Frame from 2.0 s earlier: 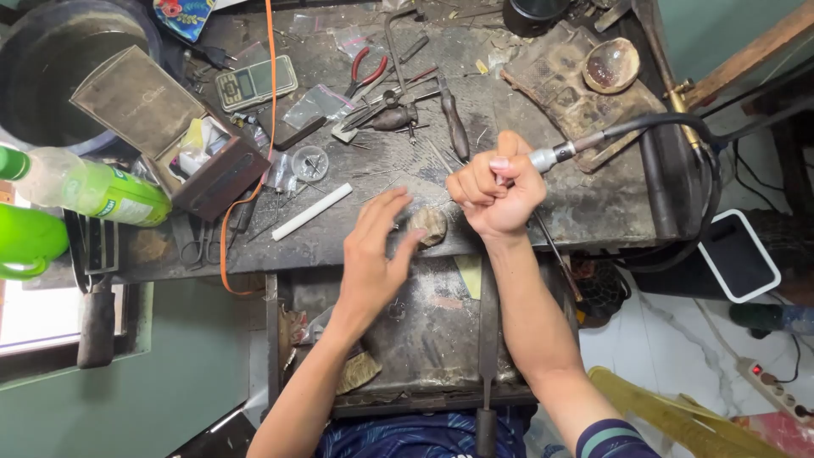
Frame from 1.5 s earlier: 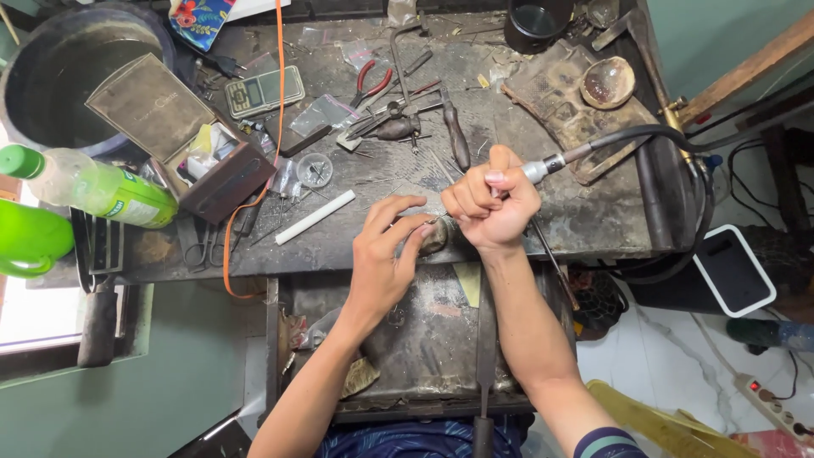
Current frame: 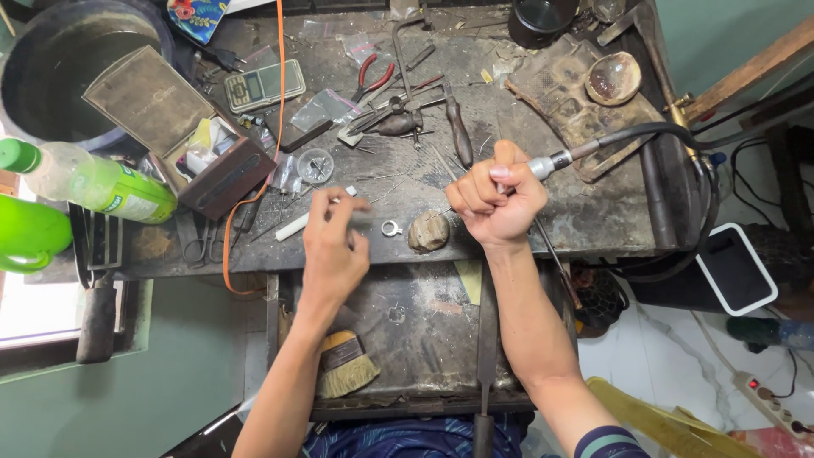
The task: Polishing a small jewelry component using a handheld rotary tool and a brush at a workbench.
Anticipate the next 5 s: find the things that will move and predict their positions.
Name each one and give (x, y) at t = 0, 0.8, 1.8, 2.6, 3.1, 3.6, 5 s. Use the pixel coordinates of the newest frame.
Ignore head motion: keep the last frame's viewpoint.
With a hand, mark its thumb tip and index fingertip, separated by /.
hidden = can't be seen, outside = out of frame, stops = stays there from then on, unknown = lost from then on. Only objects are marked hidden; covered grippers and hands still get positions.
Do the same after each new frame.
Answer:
flex-shaft rotary tool handpiece: (539, 168) (526, 170) (534, 167) (535, 168) (532, 169) (530, 167) (504, 185)
silver ring: (390, 229) (390, 229) (390, 229) (390, 229) (390, 229) (402, 215) (427, 209)
white stick: (313, 215) (397, 232) (314, 217) stops
left hand: (355, 233)/(370, 213) (411, 236)/(407, 219) (393, 242)/(376, 195) (394, 284)/(374, 235) (415, 305)/(418, 268) (406, 217)/(408, 205) (422, 212)/(421, 209)
right hand: (497, 173)/(510, 186) (485, 174)/(498, 186) (491, 172)/(505, 184) (492, 171)/(506, 183) (491, 172)/(506, 183) (487, 169)/(501, 182) (455, 181)/(478, 198)

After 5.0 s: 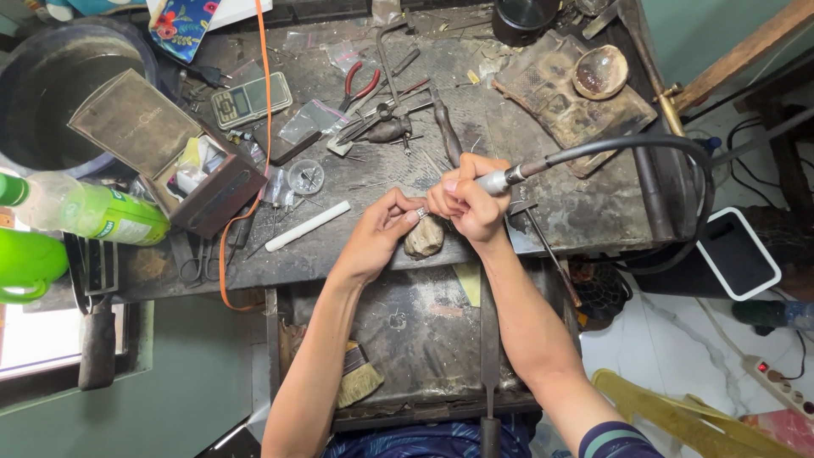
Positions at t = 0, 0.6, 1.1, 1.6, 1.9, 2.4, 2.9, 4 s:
flex-shaft rotary tool handpiece: (495, 183) (491, 180) (490, 178) (494, 183) (495, 182) (488, 184) (491, 179) (524, 171)
silver ring: (421, 211) (419, 213) (420, 213) (420, 214) (421, 214) (422, 213) (422, 213) (384, 236)
left hand: (416, 214)/(415, 211) (418, 214)/(418, 211) (419, 215)/(418, 212) (417, 216)/(417, 213) (417, 215)/(418, 212) (416, 215)/(415, 213) (420, 215)/(418, 211) (390, 238)/(392, 228)
right hand: (445, 182)/(469, 198) (443, 186)/(467, 197) (439, 186)/(466, 196) (442, 187)/(468, 201) (446, 185)/(472, 199) (438, 187)/(465, 201) (441, 185)/(468, 197) (476, 174)/(495, 186)

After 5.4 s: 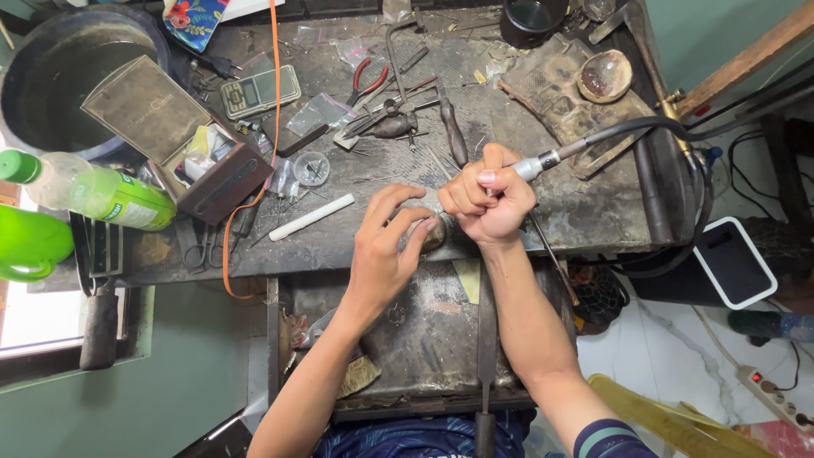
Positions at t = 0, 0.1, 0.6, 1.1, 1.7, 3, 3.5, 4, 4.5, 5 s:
flex-shaft rotary tool handpiece: (528, 168) (528, 167) (537, 163) (536, 164) (532, 163) (530, 162) (531, 165) (534, 165) (552, 163) (545, 162)
white stick: (312, 218) (312, 218) (312, 218) (312, 218) (323, 207) (302, 175) (400, 226) (407, 210) (388, 162) (383, 156)
left hand: (433, 219)/(431, 216) (427, 218)/(430, 221) (433, 260)/(422, 262) (413, 277)/(416, 266) (337, 204)/(338, 200) (304, 179)/(301, 165) (407, 225)/(414, 191) (409, 214)/(418, 184) (406, 165)/(421, 162) (339, 203)/(351, 195)
right hand: (485, 181)/(499, 188) (486, 180)/(500, 187) (498, 176)/(510, 185) (497, 175)/(510, 185) (492, 173)/(506, 183) (490, 171)/(502, 183) (492, 173)/(504, 185) (494, 171)/(506, 182) (512, 164)/(522, 177) (505, 163)/(516, 175)

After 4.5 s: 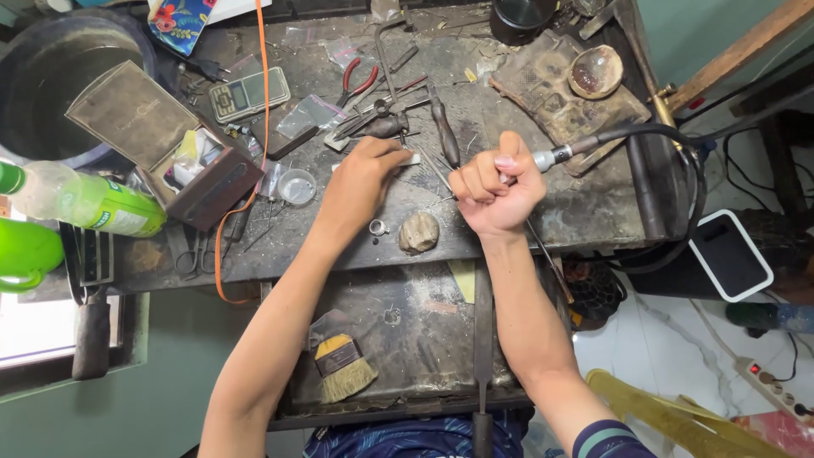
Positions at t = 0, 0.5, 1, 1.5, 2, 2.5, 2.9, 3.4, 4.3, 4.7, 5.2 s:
left hand: (396, 165)/(411, 162) (329, 206)/(341, 197) (322, 225)/(336, 218) (335, 220)/(366, 207) (351, 212)/(381, 204) (315, 219)/(326, 209) (344, 226)/(322, 200) (324, 196)/(335, 184) (311, 207)/(321, 205) (307, 204)/(315, 194) (351, 244)/(336, 274)

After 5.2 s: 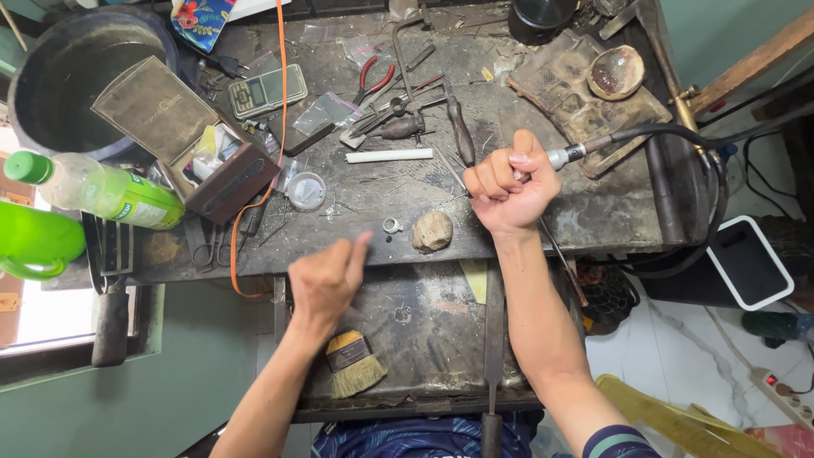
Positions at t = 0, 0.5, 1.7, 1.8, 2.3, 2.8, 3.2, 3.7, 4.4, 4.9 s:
small round clear container: (307, 192) (307, 192) (307, 192) (307, 192) (319, 183) (324, 156) stops
left hand: (367, 240)/(351, 269) (328, 231)/(323, 223) (306, 202)/(296, 197) (298, 194)/(295, 192) (323, 201)/(318, 168) (316, 194)/(338, 176) (327, 194)/(344, 180) (316, 174)/(326, 156) (333, 212)/(332, 175) (346, 216)/(353, 188)

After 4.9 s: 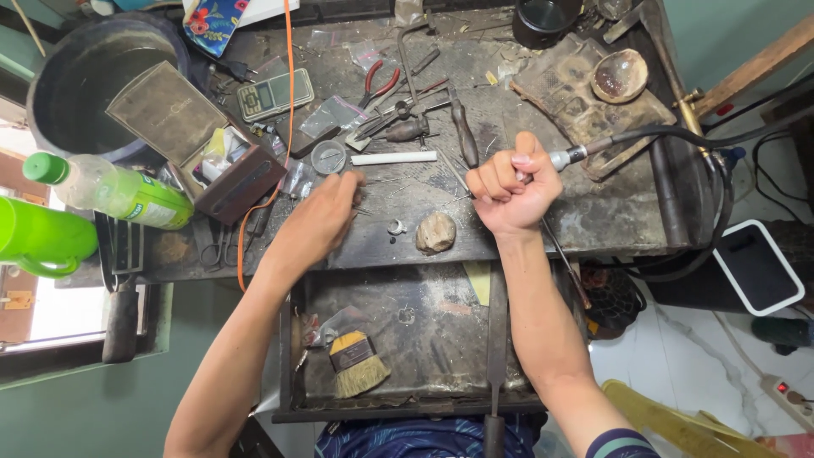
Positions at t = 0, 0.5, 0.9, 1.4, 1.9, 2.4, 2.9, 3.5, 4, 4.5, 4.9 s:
left hand: (350, 217)/(358, 189) (350, 214)/(358, 205) (321, 161)/(318, 147) (402, 198)/(395, 151) (392, 189)/(396, 157) (388, 195)/(392, 173) (315, 156)/(313, 127) (332, 179)/(319, 126) (331, 217)/(336, 204) (332, 183)/(335, 180) (326, 189)/(330, 176)

